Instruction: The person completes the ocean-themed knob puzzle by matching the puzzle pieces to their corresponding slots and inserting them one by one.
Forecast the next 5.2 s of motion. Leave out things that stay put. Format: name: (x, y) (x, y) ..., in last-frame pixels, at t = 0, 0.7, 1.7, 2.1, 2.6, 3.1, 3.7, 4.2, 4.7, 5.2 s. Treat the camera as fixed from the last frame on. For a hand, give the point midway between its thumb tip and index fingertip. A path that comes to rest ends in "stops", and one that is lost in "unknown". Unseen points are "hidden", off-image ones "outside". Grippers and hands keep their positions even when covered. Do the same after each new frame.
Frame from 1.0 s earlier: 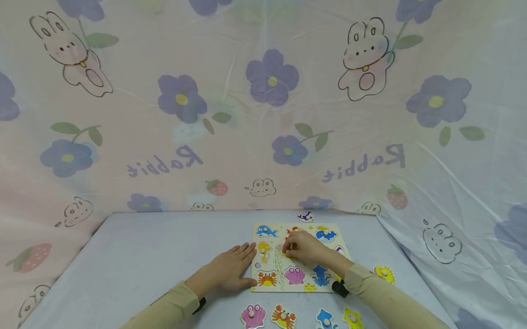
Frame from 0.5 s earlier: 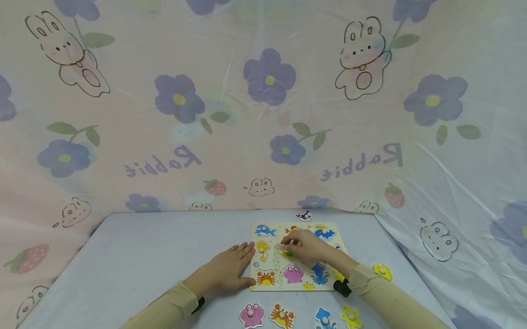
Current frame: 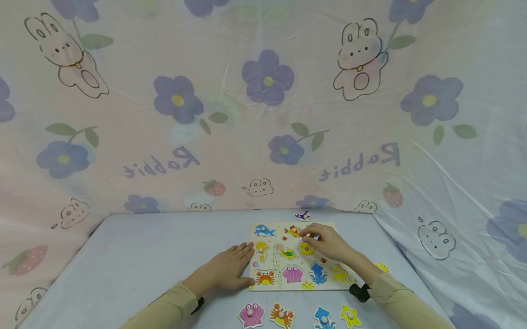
yellow pufferfish puzzle piece: (383, 268) hidden (379, 270) (379, 270) (370, 263) (346, 253) (328, 247) (310, 248) stops
right hand: (304, 239) (348, 251) (382, 274) (383, 274) (372, 266) (347, 253) (328, 247) (313, 246) (306, 247) (307, 248)

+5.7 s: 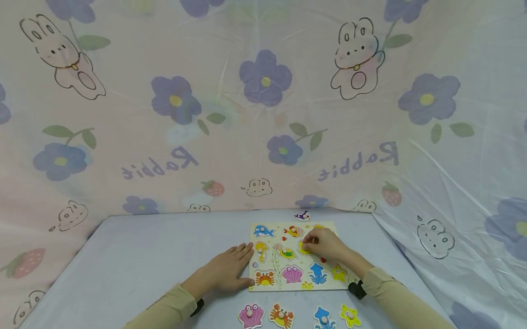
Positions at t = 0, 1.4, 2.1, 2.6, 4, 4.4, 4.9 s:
purple whale puzzle piece: (302, 216) (303, 216) (303, 216) (303, 215) (326, 248) (330, 251) (330, 251)
right hand: (306, 248) (306, 217) (306, 217) (306, 216) (330, 248) (335, 254) (334, 255)

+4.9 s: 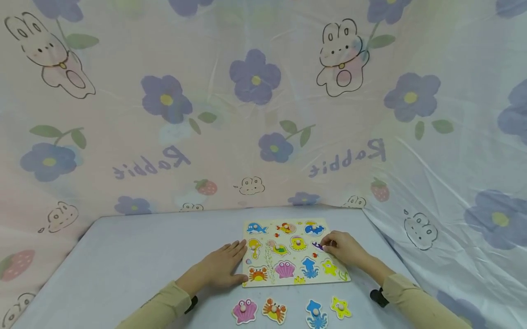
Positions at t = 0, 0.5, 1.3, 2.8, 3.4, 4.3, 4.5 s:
orange crab puzzle piece: (274, 311) (274, 311) (274, 311) (274, 311) (266, 280) (258, 273) (258, 273)
right hand: (326, 249) (320, 247) (278, 294) (272, 314) (267, 285) (257, 276) (257, 277)

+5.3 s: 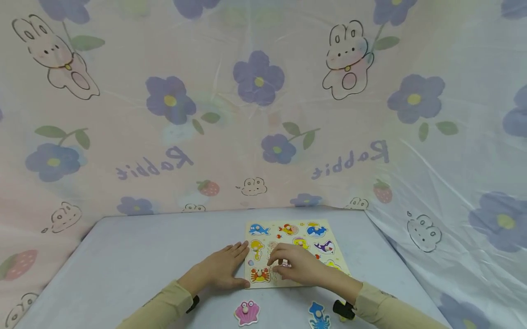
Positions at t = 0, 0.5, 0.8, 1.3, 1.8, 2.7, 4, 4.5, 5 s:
pink clam puzzle piece: (246, 313) (246, 313) (246, 313) (246, 313) (246, 313) (257, 299) (288, 270) stops
right hand: (273, 271) (302, 278) (307, 289) (260, 314) (245, 315) (256, 300) (288, 271) (286, 272) (295, 268)

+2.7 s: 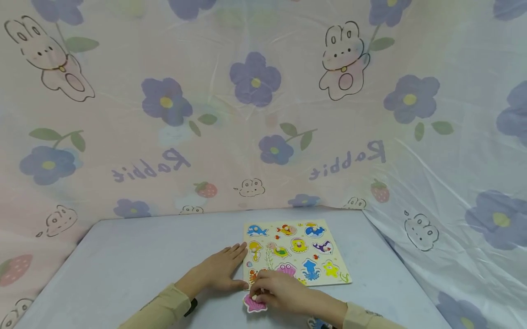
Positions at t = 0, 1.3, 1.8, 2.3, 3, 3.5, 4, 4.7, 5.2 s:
pink clam puzzle piece: (256, 301) (286, 271) stops
blue squid puzzle piece: (316, 323) (316, 323) (316, 323) (316, 323) (316, 323) (317, 317) (316, 307) (313, 272) (311, 270)
right hand: (254, 302) (286, 272) (285, 273) (294, 269) (311, 314) (315, 322) (314, 308) (313, 275) (310, 271)

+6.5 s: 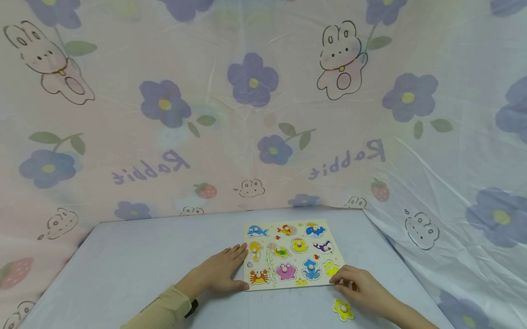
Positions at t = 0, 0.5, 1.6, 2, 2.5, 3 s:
yellow starfish puzzle piece: (343, 310) (342, 312) (336, 296) (335, 277) (332, 269) hidden
right hand: (335, 289) (341, 312) (337, 300) (336, 283) (335, 275) unknown

